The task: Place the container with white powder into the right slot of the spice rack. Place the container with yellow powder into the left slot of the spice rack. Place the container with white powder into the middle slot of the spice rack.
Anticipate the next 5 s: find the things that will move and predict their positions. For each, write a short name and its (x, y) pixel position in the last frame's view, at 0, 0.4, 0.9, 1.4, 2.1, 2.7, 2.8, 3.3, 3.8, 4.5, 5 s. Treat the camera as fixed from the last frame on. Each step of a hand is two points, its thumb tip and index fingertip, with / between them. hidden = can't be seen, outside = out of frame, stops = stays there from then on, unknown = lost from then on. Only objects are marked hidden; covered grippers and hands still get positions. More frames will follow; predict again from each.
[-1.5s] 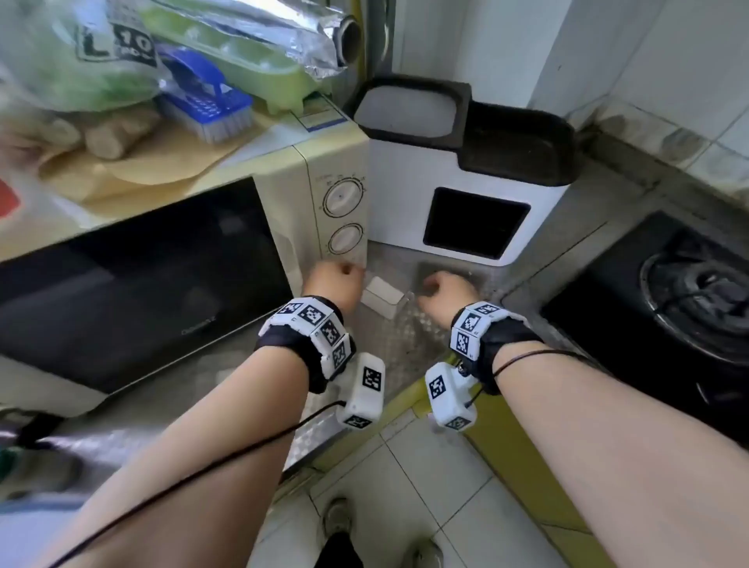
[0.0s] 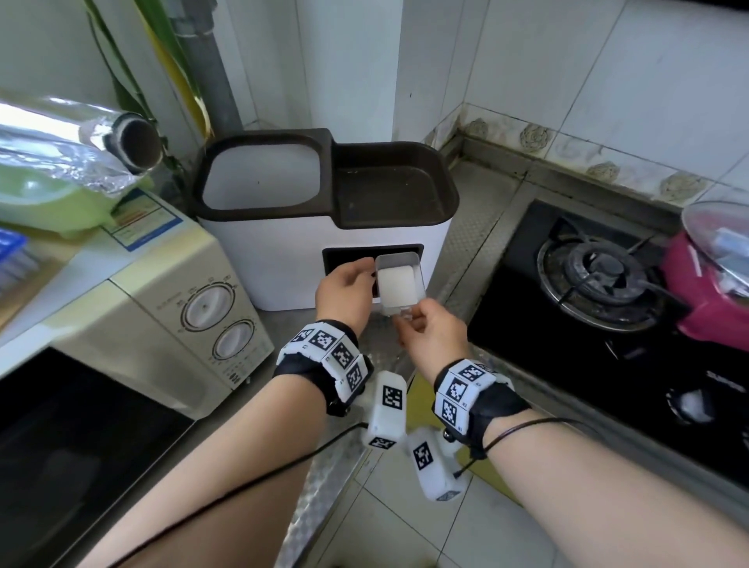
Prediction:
clear container with white powder: (399, 282) (399, 269) (389, 257) stops
clear container with yellow powder: hidden hidden hidden (252, 476) (321, 400) (356, 283) (356, 283) (347, 276) (345, 258) stops
left hand: (365, 275)/(373, 259) (371, 269)/(372, 253) (308, 308)/(313, 298) (208, 452)/(212, 422) (297, 403)/(312, 407) (337, 298)/(339, 288) (337, 299)/(338, 287) (322, 285)/(329, 275) (304, 297)/(309, 290) (110, 489)/(129, 465) outside
right hand: (398, 314)/(402, 319) (398, 285)/(405, 284) (365, 313)/(388, 279) (260, 513)/(289, 478) (329, 423)/(343, 421) (367, 312)/(372, 312) (365, 311)/(371, 312) (344, 298)/(353, 304) (340, 293)/(356, 259) (186, 521)/(193, 508) outside

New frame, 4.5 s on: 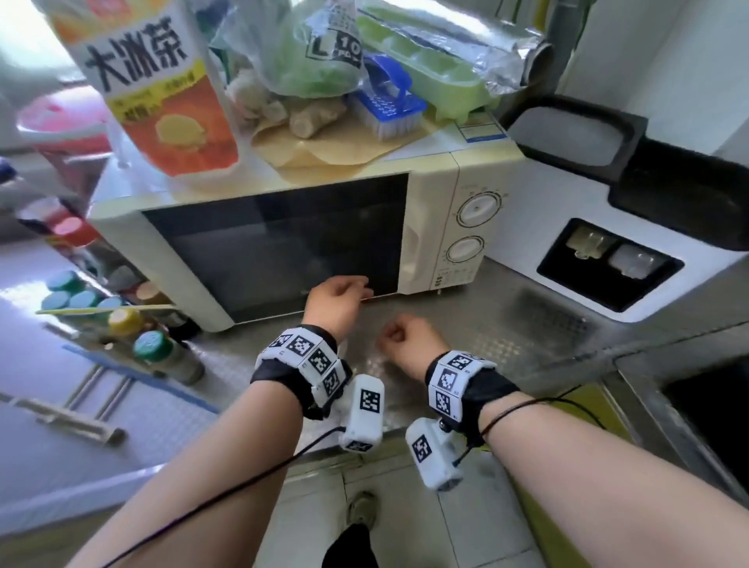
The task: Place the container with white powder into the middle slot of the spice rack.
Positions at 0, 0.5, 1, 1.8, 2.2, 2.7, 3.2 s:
clear container with white powder: (321, 348) (321, 348) (388, 335) (567, 285) (569, 278) (564, 268) (576, 260)
left hand: (360, 285)/(369, 282) (288, 335)/(298, 345) (356, 311)/(369, 340) (549, 269)/(547, 299) (548, 266)/(543, 290) (539, 258)/(545, 276) (563, 238)/(573, 252)
right hand: (378, 338)/(379, 337) (320, 390)/(347, 379) (399, 360)/(402, 353) (558, 304)/(561, 313) (565, 296)/(564, 303) (555, 280)/(561, 281) (581, 284)/(595, 273)

